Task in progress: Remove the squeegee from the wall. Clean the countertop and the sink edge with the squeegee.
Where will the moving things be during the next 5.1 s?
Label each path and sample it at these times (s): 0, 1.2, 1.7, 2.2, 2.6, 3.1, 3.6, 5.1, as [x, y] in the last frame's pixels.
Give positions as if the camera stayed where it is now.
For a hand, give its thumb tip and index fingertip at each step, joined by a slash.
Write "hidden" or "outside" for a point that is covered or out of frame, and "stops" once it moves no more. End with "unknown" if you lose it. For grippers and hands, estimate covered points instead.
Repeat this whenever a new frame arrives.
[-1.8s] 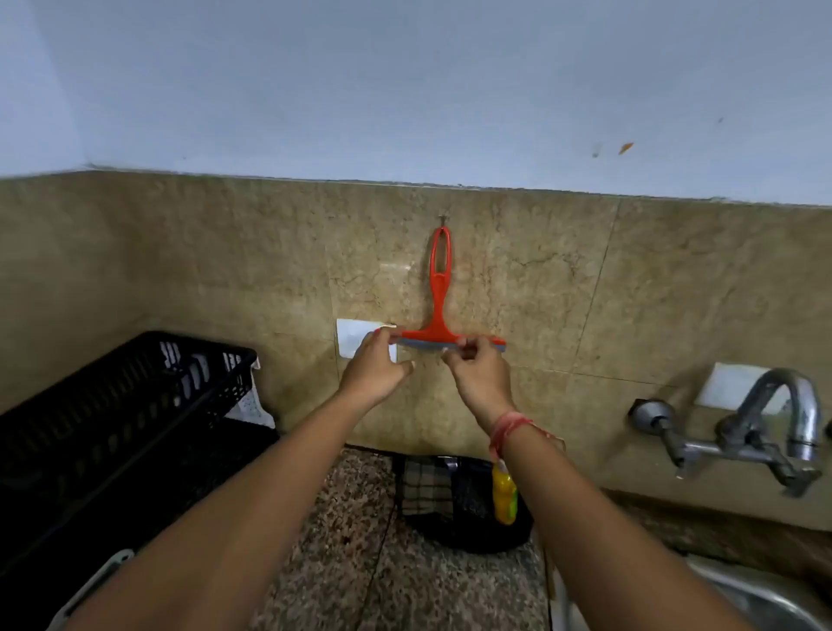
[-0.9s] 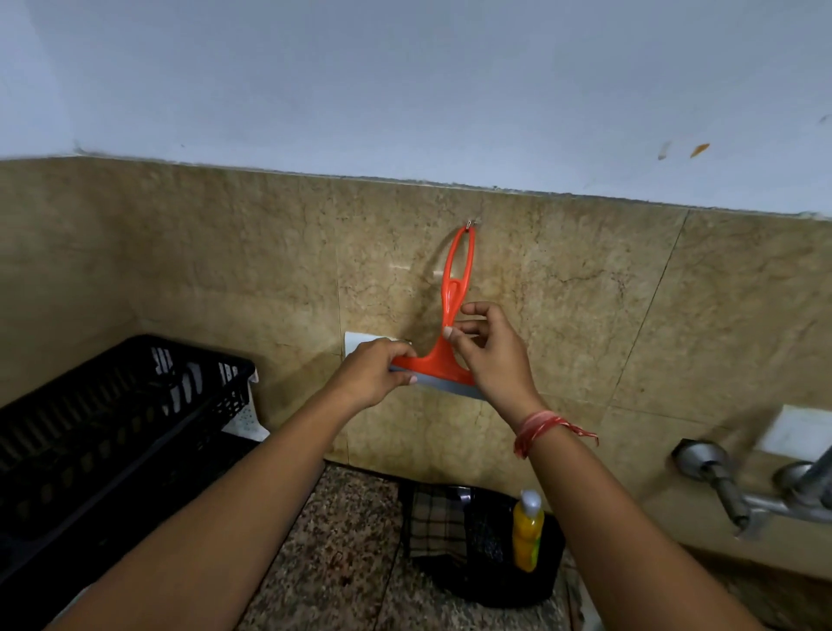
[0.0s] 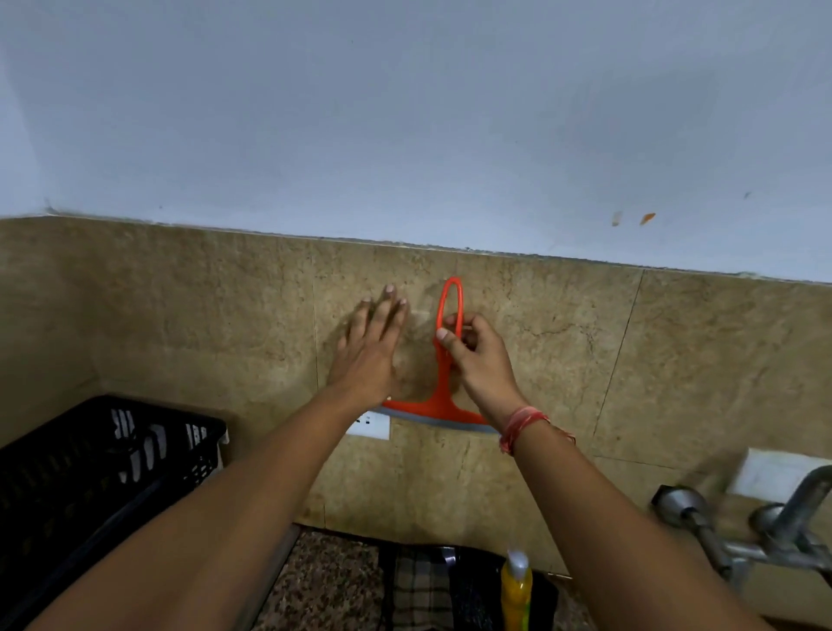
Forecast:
orange squeegee: [442, 388] outside outside outside outside outside outside outside
left hand: [386, 363]/[402, 297] outside outside outside outside outside outside outside
right hand: [439, 332]/[442, 324] outside outside outside outside outside outside outside

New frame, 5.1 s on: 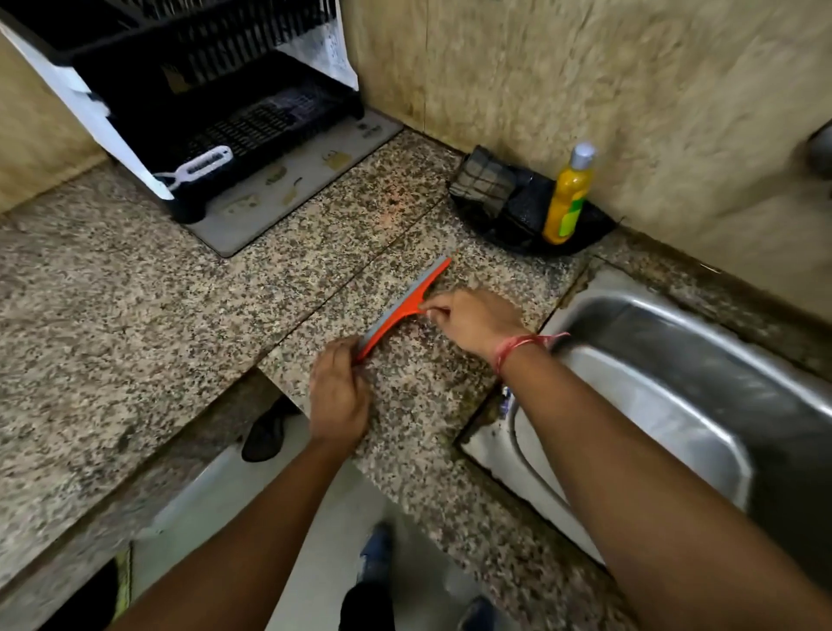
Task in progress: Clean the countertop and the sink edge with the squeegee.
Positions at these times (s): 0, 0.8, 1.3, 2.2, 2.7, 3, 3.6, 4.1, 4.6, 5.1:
orange squeegee: [412, 306] [469, 309] [521, 368] [480, 277] [474, 280] [466, 267] [480, 190] [446, 171] [495, 211] [483, 179]
black tray with checked cloth and yellow bottle: [524, 206] [524, 206] [524, 206] [524, 206] [526, 206] [486, 197] [392, 163] [387, 156] [385, 150] [385, 150]
left hand: [358, 371]/[357, 343] [379, 372]/[376, 346] [379, 372]/[377, 350] [416, 257]/[413, 246] [476, 211]/[469, 205] [437, 207]/[435, 200] [349, 188]/[340, 187] [350, 173]/[341, 177] [446, 239]/[439, 221] [426, 226]/[414, 213]
right hand: [432, 305]/[419, 304] [493, 312]/[478, 307] [550, 377]/[532, 368] [507, 288]/[494, 282] [498, 294]/[484, 282] [494, 278]/[479, 266] [501, 193]/[491, 194] [459, 173]/[454, 171] [511, 217]/[501, 219] [498, 179]/[489, 180]

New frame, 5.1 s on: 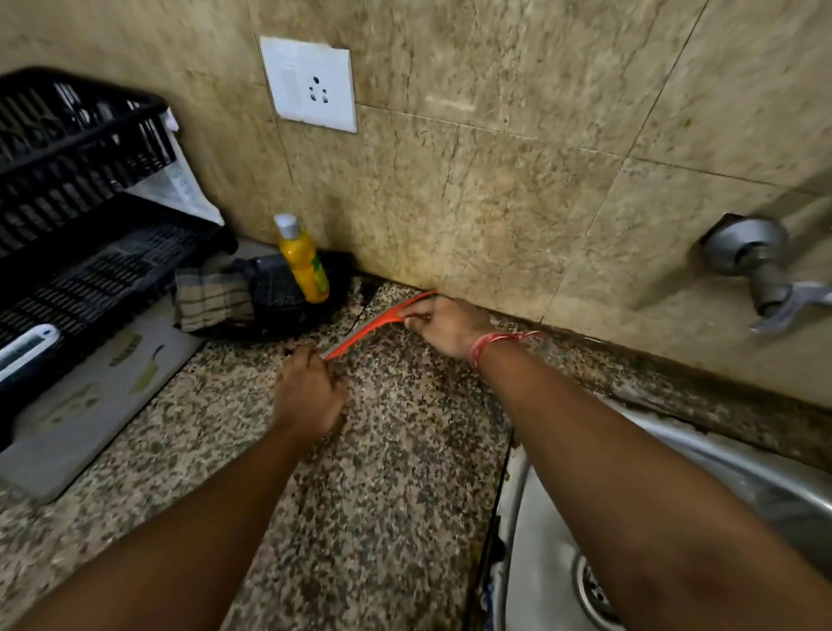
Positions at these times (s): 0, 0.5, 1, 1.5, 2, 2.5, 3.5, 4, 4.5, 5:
orange squeegee: [390, 317] [489, 376] [457, 367] [472, 426] [510, 490] [571, 549] [598, 340] [602, 390] [621, 380] [647, 366]
left hand: [335, 378]/[318, 362] [344, 385]/[341, 354] [376, 413]/[399, 399] [369, 478]/[369, 432] [390, 525]/[366, 468] [396, 548]/[370, 489] [498, 369]/[497, 324] [495, 369]/[508, 342] [512, 375]/[507, 338] [525, 389]/[519, 348]
right hand: [407, 317]/[397, 316] [511, 386]/[498, 382] [477, 373]/[466, 369] [496, 435]/[478, 426] [545, 500]/[521, 486] [605, 564]/[576, 544] [595, 360]/[592, 359] [611, 402]/[609, 403] [623, 396]/[621, 400] [644, 378]/[641, 380]

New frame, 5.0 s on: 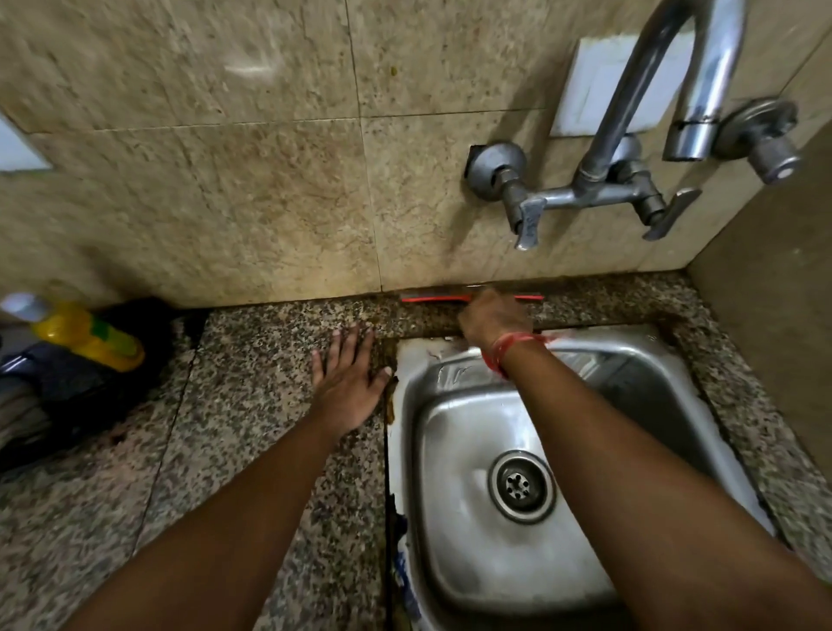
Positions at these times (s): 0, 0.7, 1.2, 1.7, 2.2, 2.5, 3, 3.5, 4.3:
orange squeegee: [472, 301] [529, 311] [526, 293] [576, 278] [633, 298] [638, 313] [650, 296] [680, 323] [727, 433]
left hand: [384, 364]/[367, 327] [457, 348]/[421, 301] [458, 364]/[420, 306] [488, 361]/[455, 308] [535, 356]/[513, 294] [542, 364]/[522, 294] [566, 364]/[554, 295] [572, 370]/[569, 300] [595, 417]/[595, 353]
right hand: [470, 313]/[474, 313] [531, 333]/[523, 330] [530, 314]/[525, 316] [587, 298]/[579, 300] [648, 317]/[636, 323] [640, 331]/[630, 326] [665, 312]/[639, 304] [701, 345]/[675, 323] [730, 450]/[708, 435]

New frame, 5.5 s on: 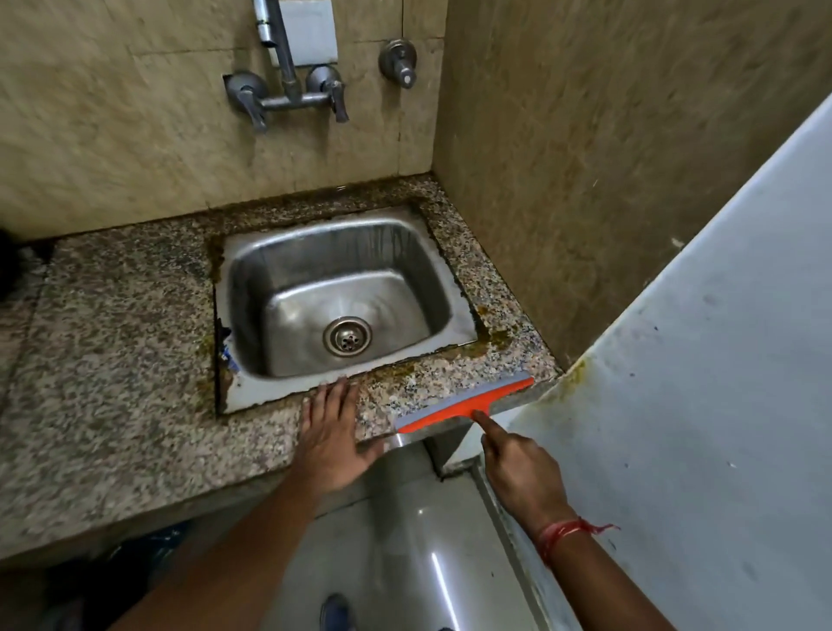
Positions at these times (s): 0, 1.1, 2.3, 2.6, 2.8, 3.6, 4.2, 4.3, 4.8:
orange squeegee: [473, 407] [444, 336] [305, 372] [274, 407] [274, 370] [266, 343] [174, 372] [181, 376] [216, 391]
left hand: [390, 439]/[353, 377] [382, 431]/[348, 376] [215, 447]/[190, 400] [191, 440]/[178, 404] [186, 430]/[175, 402] [209, 416]/[172, 353] [99, 420]/[97, 380] [123, 421]/[106, 373] [141, 415]/[142, 381]
right hand: [490, 435]/[476, 395] [457, 363]/[441, 339] [320, 385]/[308, 365] [284, 432]/[282, 417] [277, 382]/[279, 379] [267, 363]/[266, 348] [207, 386]/[181, 364] [206, 390]/[188, 371] [222, 420]/[215, 403]

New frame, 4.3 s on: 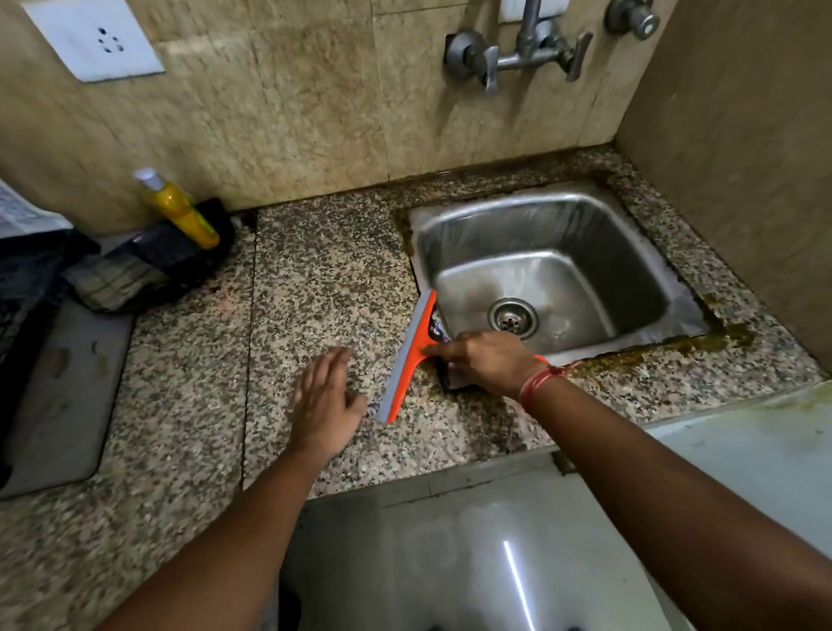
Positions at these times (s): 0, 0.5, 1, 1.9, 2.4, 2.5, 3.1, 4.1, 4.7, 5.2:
orange squeegee: [419, 349] [477, 368] [499, 335] [658, 288] [686, 206] [681, 200] [641, 214] [680, 232] [697, 256] [708, 246]
left hand: [363, 388]/[345, 340] [379, 384]/[373, 351] [391, 383]/[382, 336] [537, 304]/[549, 276] [583, 222]/[597, 178] [584, 219]/[601, 172] [564, 215]/[576, 177] [561, 227]/[567, 185] [589, 242]/[630, 205] [592, 241]/[628, 208]
right hand: [446, 365]/[423, 344] [491, 399]/[471, 380] [501, 358]/[489, 348] [659, 304]/[653, 297] [681, 214]/[676, 211] [671, 207]/[669, 207] [625, 210]/[617, 220] [666, 241]/[680, 247] [676, 266]/[670, 276] [693, 253]/[696, 256]

